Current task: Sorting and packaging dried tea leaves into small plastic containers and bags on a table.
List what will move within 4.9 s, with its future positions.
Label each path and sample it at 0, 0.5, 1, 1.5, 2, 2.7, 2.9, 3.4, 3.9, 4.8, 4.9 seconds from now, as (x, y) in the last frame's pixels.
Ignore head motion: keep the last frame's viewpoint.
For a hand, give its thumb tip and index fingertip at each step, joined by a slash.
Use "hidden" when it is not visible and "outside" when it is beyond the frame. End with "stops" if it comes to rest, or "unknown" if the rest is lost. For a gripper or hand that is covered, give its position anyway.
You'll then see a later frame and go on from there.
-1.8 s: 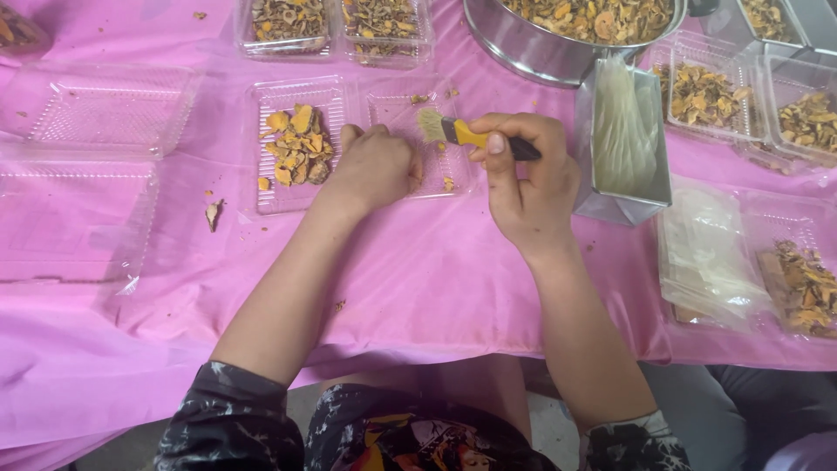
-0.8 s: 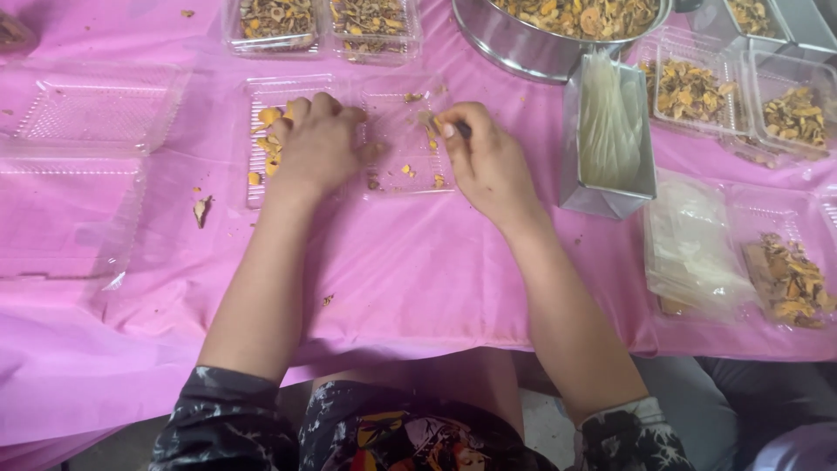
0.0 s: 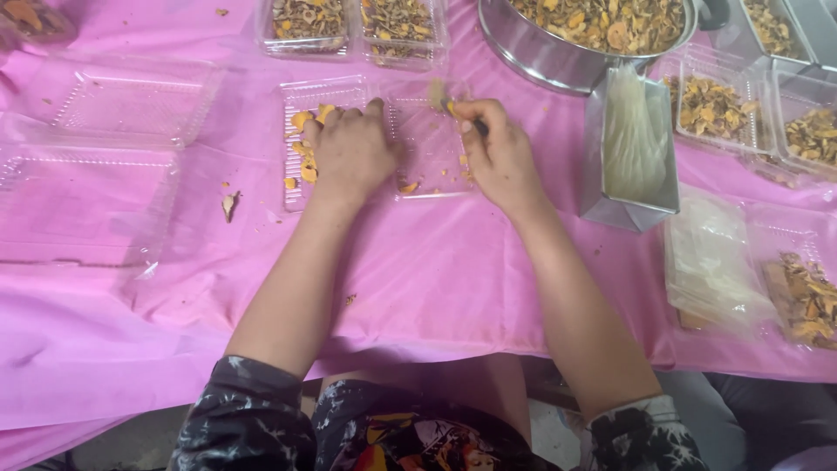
yellow and black brush: (454, 109) (481, 128) (462, 179) (474, 181) (513, 163) (482, 145) (496, 142) (478, 164) (476, 173) (484, 150) (507, 152)
small pile of dried yellow slices: (307, 144) (295, 143) (311, 136) (320, 148) (330, 146) stops
left hand: (397, 144)/(377, 109) (387, 140)/(374, 120) (387, 136)/(385, 112) (384, 140)/(389, 128) (441, 200)/(435, 184) (412, 107)/(407, 63) (421, 105)/(416, 61) (418, 187)/(404, 161) (416, 198)/(413, 191) (427, 117)/(436, 112) (422, 111)/(429, 106)
right hand: (465, 121)/(464, 110) (509, 114)/(508, 112) (474, 157)/(476, 138) (499, 146)/(502, 131) (549, 131)/(549, 120) (520, 143)/(509, 137) (539, 153)/(499, 139) (479, 151)/(482, 142) (485, 144)/(490, 135) (518, 140)/(516, 138) (553, 142)/(529, 140)

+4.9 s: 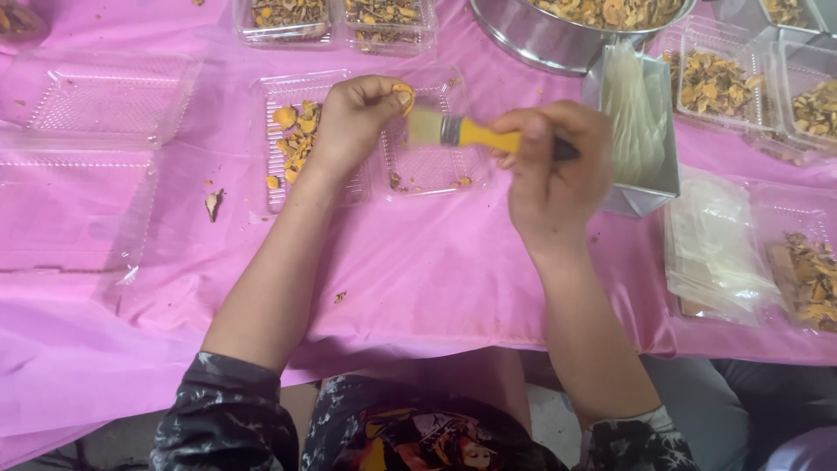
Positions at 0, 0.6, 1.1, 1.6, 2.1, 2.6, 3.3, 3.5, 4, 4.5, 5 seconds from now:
yellow and black brush: (492, 137) (449, 127) (464, 162) (464, 161) (465, 148) (474, 134) (481, 136) (480, 135) (484, 134) (483, 133) (500, 97)
small clear clamshell container: (365, 136) (365, 136) (367, 134) (376, 133) (376, 137) (386, 136) (385, 135) stops
small pile of dried yellow slices: (297, 137) (297, 137) (291, 140) (303, 141) (303, 143) (311, 136) (326, 131) (325, 126) (323, 127) (323, 127) (313, 126)
left hand: (408, 97)/(416, 92) (370, 131)/(367, 133) (387, 142)/(371, 123) (373, 141)/(377, 124) (383, 144)/(383, 128) (406, 140)/(392, 128) (425, 184)/(416, 163) (431, 179)/(422, 166) (420, 178)/(424, 167) (420, 165)/(422, 169) (432, 103)/(426, 107)
right hand: (539, 125)/(516, 124) (463, 127)/(464, 118) (477, 130)/(480, 117) (489, 124)/(492, 108) (492, 126)/(498, 112) (514, 102)/(512, 96) (497, 112)/(494, 104) (496, 113)/(494, 104) (501, 110)/(502, 101) (497, 113)/(498, 104) (518, 109)/(515, 96)

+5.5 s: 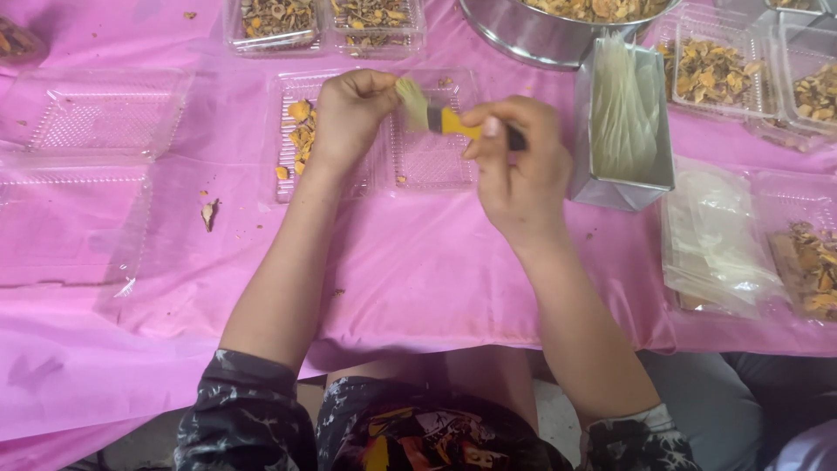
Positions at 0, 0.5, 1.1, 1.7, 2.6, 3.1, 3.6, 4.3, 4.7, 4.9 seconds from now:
yellow and black brush: (459, 124) (446, 129) (444, 132) (450, 146) (427, 142) (429, 145) (464, 158) stops
small clear clamshell container: (377, 133) (377, 133) (378, 131) (375, 132) (375, 132) (374, 128) (407, 134) (429, 147) stops
small clear plastic bag: hidden hidden hidden hidden hidden hidden hidden (490, 173) (475, 141) (452, 136)
small pile of dried yellow slices: (302, 133) (302, 133) (327, 138) (312, 144) (312, 144) (310, 134) (345, 139) (323, 149) stops
left hand: (399, 95)/(404, 87) (398, 100)/(407, 90) (323, 110)/(315, 142) (382, 166)/(387, 172) (346, 72)/(346, 71) (268, 106)/(257, 99) (302, 128)/(308, 110) (483, 233)/(493, 105) (502, 211)/(462, 76) (479, 175)/(453, 83)
right hand: (493, 120)/(484, 115) (499, 124)/(488, 114) (492, 109)/(487, 109) (471, 120)/(470, 113) (470, 130)/(474, 117) (431, 159)/(436, 133) (654, 112)/(653, 112) (484, 127)/(497, 71) (498, 102)/(481, 88) (470, 128)/(465, 127)

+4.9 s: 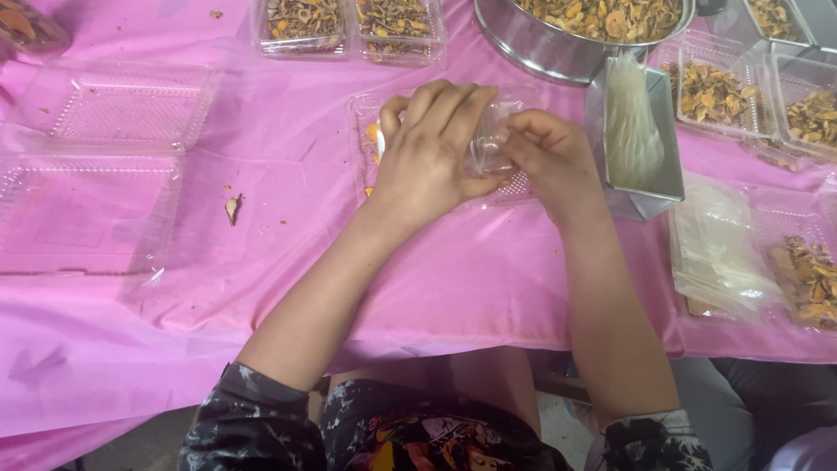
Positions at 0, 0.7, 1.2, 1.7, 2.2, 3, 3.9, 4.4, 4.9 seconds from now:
small clear plastic bag: (481, 144) (378, 154) (387, 149) (394, 138) (397, 134) (397, 121) (381, 136) (363, 140) (396, 153)
small pile of dried yellow slices: (374, 144) (394, 150) (403, 167) (408, 167) (413, 169) (409, 168) (408, 165) (392, 171) (427, 133)
left hand: (504, 182)/(489, 93) (379, 204)/(367, 126) (399, 195)/(376, 110) (411, 179)/(388, 105) (414, 174)/(390, 92) (428, 156)/(388, 78) (414, 139)/(445, 93) (383, 187)/(350, 115) (401, 193)/(387, 108)
right hand: (498, 137)/(493, 136) (410, 181)/(393, 152) (410, 168)/(392, 115) (424, 139)/(405, 109) (414, 127)/(412, 113) (449, 125)/(425, 101) (451, 119)/(427, 67) (388, 198)/(388, 145) (428, 134)/(423, 104)

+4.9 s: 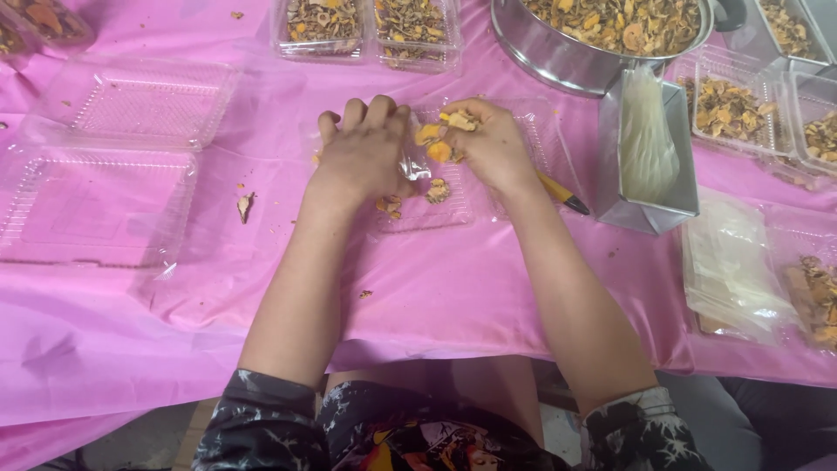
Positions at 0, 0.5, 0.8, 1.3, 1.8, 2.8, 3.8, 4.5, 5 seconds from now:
small clear plastic bag: (409, 157) (416, 151) (427, 142) (432, 142) (443, 137) (383, 80) (343, 109) (417, 151) (407, 124)
small pile of dried yellow slices: (442, 139) (444, 138) (447, 128) (454, 118) (457, 118) (386, 77) (344, 135) (425, 145) (409, 128)
left hand: (413, 197)/(403, 112) (435, 188)/(418, 121) (448, 178)/(426, 96) (444, 154)/(433, 81) (458, 171)/(439, 85) (423, 93)/(398, 33) (367, 85)/(370, 38) (424, 199)/(418, 113) (439, 168)/(404, 78)
right hand: (442, 140)/(439, 110) (445, 134)/(436, 111) (460, 100)/(451, 95) (468, 104)/(457, 86) (470, 88)/(458, 66) (480, 76)/(445, 90) (391, 202)/(374, 178) (435, 118)/(442, 114) (453, 105)/(437, 77)

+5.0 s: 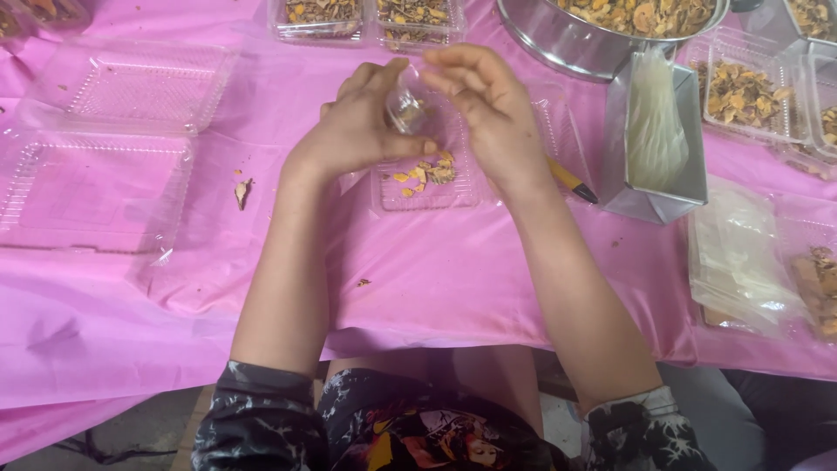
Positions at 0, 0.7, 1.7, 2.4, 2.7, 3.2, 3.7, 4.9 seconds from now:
small clear plastic bag: (405, 110) (351, 129) (344, 110) (429, 130) (420, 111) (397, 112) (487, 179) (489, 146)
small pile of dried yellow slices: (408, 114) (352, 133) (344, 128) (365, 125) (374, 124) (390, 122) (472, 197) (492, 167)
left hand: (439, 155)/(404, 61) (368, 54)/(366, 72) (374, 68)/(359, 75) (438, 180)/(439, 87) (456, 149)/(413, 58) (414, 92)/(416, 31) (354, 57)/(413, 38) (508, 146)/(481, 29)
right hand: (452, 89)/(436, 59) (408, 162)/(391, 157) (423, 174)/(403, 175) (456, 114)/(448, 87) (448, 81)/(429, 64) (456, 28)/(437, 11) (584, 118)/(543, 112) (520, 77)/(550, 121)

